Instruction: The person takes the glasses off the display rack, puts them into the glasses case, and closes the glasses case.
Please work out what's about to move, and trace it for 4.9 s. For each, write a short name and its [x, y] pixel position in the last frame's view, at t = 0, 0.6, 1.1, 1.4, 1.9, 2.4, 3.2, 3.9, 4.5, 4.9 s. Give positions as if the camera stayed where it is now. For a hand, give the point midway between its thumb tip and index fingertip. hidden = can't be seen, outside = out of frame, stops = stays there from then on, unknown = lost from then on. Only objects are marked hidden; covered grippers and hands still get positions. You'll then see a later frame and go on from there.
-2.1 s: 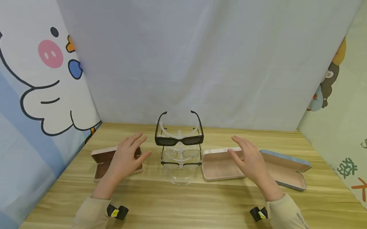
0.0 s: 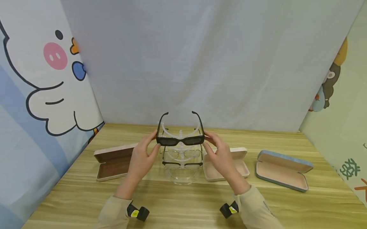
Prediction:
black sunglasses: [181, 141] [182, 140] [188, 139] [193, 141] [200, 143] [207, 147] [209, 152] [212, 154] [218, 153] [223, 153]
left hand: [158, 136] [159, 135] [164, 134] [167, 135] [173, 136] [180, 139] [184, 144] [190, 149] [195, 146] [200, 146]
right hand: [200, 136] [202, 134] [208, 133] [212, 134] [220, 137] [226, 140] [230, 144] [232, 145] [236, 149] [239, 150]

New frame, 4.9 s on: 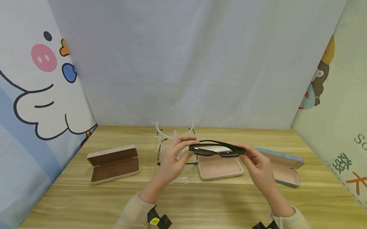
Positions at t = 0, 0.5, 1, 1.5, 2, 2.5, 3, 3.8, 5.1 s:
black sunglasses: [217, 152] [225, 153] [236, 154] [251, 156] [256, 157] [265, 160] [269, 161] [278, 164] [274, 168]
left hand: [194, 145] [202, 148] [212, 149] [226, 151] [231, 149] [239, 150] [240, 152] [249, 157] [251, 165]
right hand: [234, 148] [241, 149] [251, 149] [263, 150] [268, 155] [275, 159] [280, 161] [290, 164] [287, 170]

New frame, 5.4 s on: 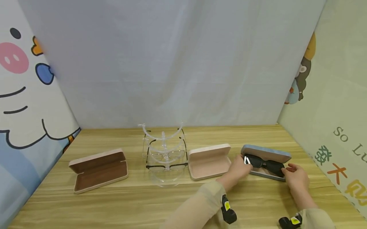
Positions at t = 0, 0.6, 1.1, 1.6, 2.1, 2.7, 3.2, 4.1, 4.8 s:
left hand: [241, 159] [243, 151] [244, 150] [242, 151] [241, 155] [241, 156] [236, 163] [212, 169] [189, 170]
right hand: [279, 163] [279, 151] [278, 155] [277, 158] [274, 164] [275, 164] [265, 160] [227, 154] [203, 152]

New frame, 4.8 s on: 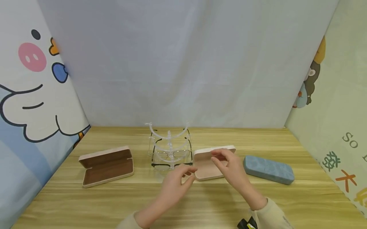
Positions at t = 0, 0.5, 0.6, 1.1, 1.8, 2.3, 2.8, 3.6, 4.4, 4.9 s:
thin metal-frame glasses: [171, 153] [171, 153] [171, 153] [171, 153] [171, 151] [172, 151] [178, 153] [187, 156] [194, 159] [203, 159]
left hand: [193, 169] [165, 153] [160, 151] [154, 151] [151, 150] [151, 149] [153, 152] [161, 157] [169, 158] [179, 160]
right hand: [207, 153] [196, 151] [193, 150] [187, 148] [186, 146] [190, 146] [198, 146] [209, 147] [213, 151] [221, 151]

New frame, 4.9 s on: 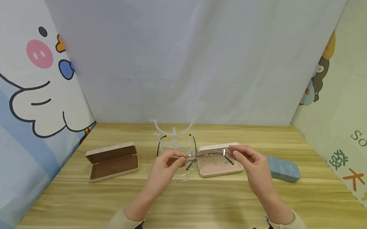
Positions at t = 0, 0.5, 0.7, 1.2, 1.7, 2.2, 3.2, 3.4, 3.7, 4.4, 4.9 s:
thin metal-frame glasses: [209, 156] [220, 156] [223, 157] [225, 158] [229, 161] [223, 164] stops
left hand: [184, 156] [195, 155] [199, 154] [202, 155] [208, 161] [207, 166] [207, 166] [207, 165] [207, 159] stops
right hand: [227, 148] [235, 145] [239, 147] [241, 148] [241, 151] [235, 153] [234, 161] [238, 159] [239, 152] [238, 149] [238, 153]

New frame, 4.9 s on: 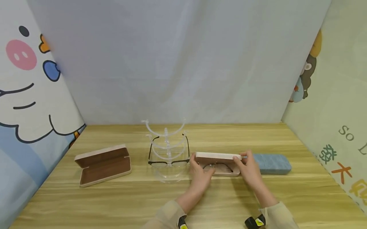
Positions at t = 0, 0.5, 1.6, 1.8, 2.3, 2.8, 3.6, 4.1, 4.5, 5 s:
black half-rim glasses: [169, 165] [169, 165] [169, 165] [169, 165] [169, 165] [169, 165] [169, 165] [170, 158] [171, 155] [174, 154]
left hand: [201, 157] [199, 153] [197, 162] [198, 166] [188, 167] [155, 157] [153, 160] [150, 152] stops
right hand: [231, 152] [232, 154] [232, 163] [232, 167] [222, 158] [192, 151] [185, 156] [186, 150] [190, 145] [194, 143]

